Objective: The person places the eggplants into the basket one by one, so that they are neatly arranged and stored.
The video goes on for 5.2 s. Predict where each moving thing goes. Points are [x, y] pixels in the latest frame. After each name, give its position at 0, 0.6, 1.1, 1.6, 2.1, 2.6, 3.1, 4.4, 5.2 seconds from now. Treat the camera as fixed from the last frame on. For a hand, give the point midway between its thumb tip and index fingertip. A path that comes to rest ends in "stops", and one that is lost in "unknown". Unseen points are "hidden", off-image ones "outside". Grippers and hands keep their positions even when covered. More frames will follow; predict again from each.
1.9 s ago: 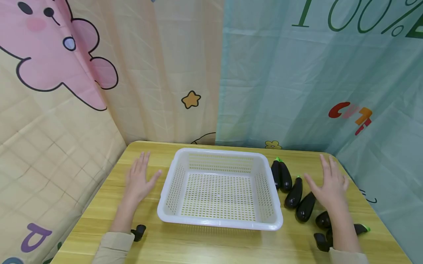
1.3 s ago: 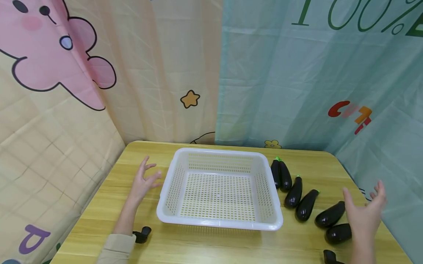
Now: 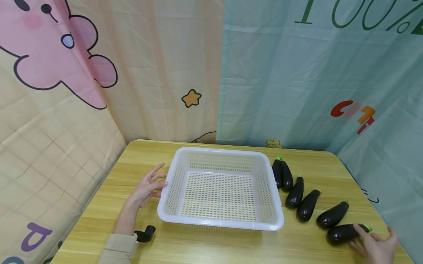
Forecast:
dark purple eggplant: [345, 233] [345, 233] [345, 234] [351, 231] [341, 204] [311, 176] [283, 162] [210, 166] [193, 179]
right hand: [373, 227] [363, 231] [360, 232] [367, 229] [356, 197] [320, 167] [290, 151] [212, 156] [193, 169]

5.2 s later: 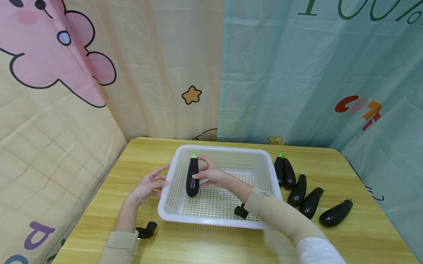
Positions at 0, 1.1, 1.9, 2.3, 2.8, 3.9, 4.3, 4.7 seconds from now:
dark purple eggplant: [193, 177] [188, 189] stops
right hand: [193, 168] [187, 180] [187, 180] [192, 168] [205, 148] [284, 136] [313, 149] [336, 161]

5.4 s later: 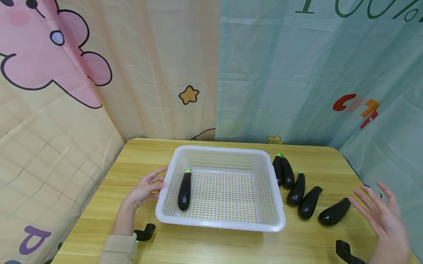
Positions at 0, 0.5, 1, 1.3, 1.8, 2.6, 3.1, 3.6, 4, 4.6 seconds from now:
dark purple eggplant: [334, 213] [334, 213] [334, 213] [334, 213] [333, 211] [333, 200] [327, 186] [309, 172] [290, 162] [262, 157]
right hand: [377, 188] [378, 207] [364, 206] [357, 205] [347, 205] [345, 193] [339, 178] [320, 162] [299, 151] [268, 144]

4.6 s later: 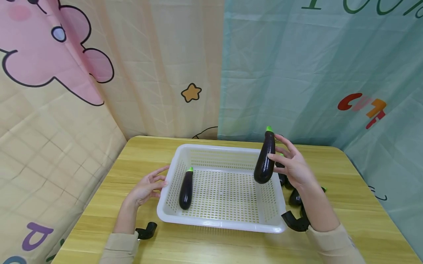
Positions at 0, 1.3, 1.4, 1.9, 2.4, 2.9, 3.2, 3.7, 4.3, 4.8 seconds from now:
dark purple eggplant: [266, 158] [212, 166] [209, 169] [202, 180] [201, 187] [199, 190] stops
right hand: [271, 144] [212, 154] [210, 157] [202, 169] [200, 177] [198, 180] [196, 182] [197, 182] [203, 166] [218, 146]

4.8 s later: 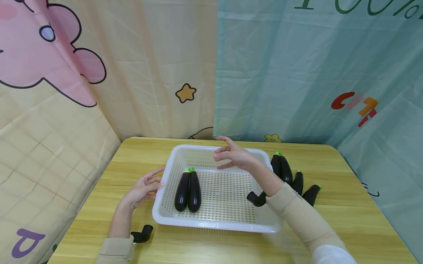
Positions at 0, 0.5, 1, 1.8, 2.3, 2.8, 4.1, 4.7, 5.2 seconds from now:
dark purple eggplant: [310, 196] [310, 196] [310, 196] [310, 196] [310, 196] [310, 196] [306, 201] [307, 199] [307, 181]
right hand: [213, 147] [240, 139] [266, 145] [319, 161] [341, 179] [335, 191] [316, 196] [317, 196] [320, 176]

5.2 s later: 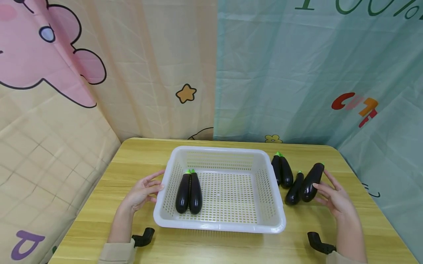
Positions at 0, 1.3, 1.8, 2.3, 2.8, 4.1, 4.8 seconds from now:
dark purple eggplant: [312, 183] [264, 162] [240, 163] [220, 169] [211, 180] [209, 192] [209, 194]
right hand: [321, 177] [268, 153] [243, 153] [221, 161] [211, 172] [209, 184] [209, 186]

